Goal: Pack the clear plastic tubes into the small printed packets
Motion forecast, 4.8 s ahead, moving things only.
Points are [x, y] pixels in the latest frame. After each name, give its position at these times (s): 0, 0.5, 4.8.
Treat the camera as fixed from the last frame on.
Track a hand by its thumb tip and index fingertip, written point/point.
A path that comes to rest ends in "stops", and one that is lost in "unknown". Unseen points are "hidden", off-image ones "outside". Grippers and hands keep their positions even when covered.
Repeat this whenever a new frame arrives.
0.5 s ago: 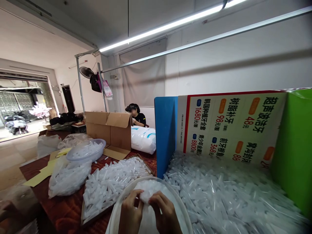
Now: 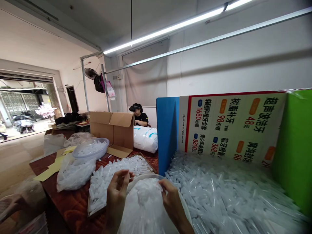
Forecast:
clear plastic bag of tubes: [145, 209] [159, 203] [144, 220]
left hand: [130, 173]/[129, 171] [138, 184]/[139, 181] unknown
right hand: [161, 187]/[155, 187] [184, 163]/[180, 159] [139, 208]/[137, 196]

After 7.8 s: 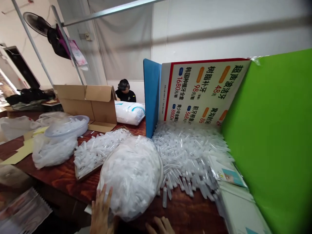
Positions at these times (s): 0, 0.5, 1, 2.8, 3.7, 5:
clear plastic bag of tubes: [131, 175] [131, 168] [127, 168] [123, 179] [128, 177] [123, 167]
left hand: [114, 208]/[110, 189] [125, 185]/[125, 177] unknown

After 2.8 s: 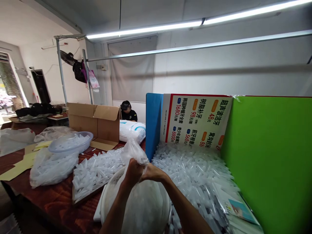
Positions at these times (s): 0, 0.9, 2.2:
clear plastic bag of tubes: [138, 195] [138, 194] [136, 185]
right hand: [137, 178]/[134, 166] [149, 154]/[150, 152] [150, 132]/[152, 133]

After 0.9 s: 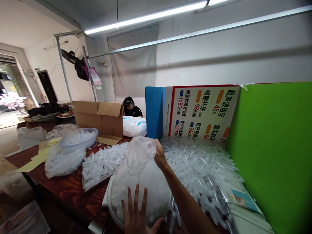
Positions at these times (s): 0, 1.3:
clear plastic bag of tubes: [140, 183] [138, 176]
right hand: [150, 147]/[151, 145] [151, 126]/[153, 126]

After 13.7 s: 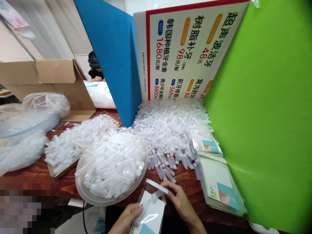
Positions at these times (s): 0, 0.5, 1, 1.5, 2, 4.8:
small printed packet: [149, 213] [152, 218] [148, 213] [150, 206] [151, 200] hidden
left hand: [143, 203]/[148, 214] [145, 200]/[151, 215] [141, 211]/[142, 222] unknown
right hand: [164, 186]/[159, 191] [162, 193]/[165, 190] [155, 203]/[160, 204] [163, 155]/[160, 157] [172, 177]/[170, 170] unknown

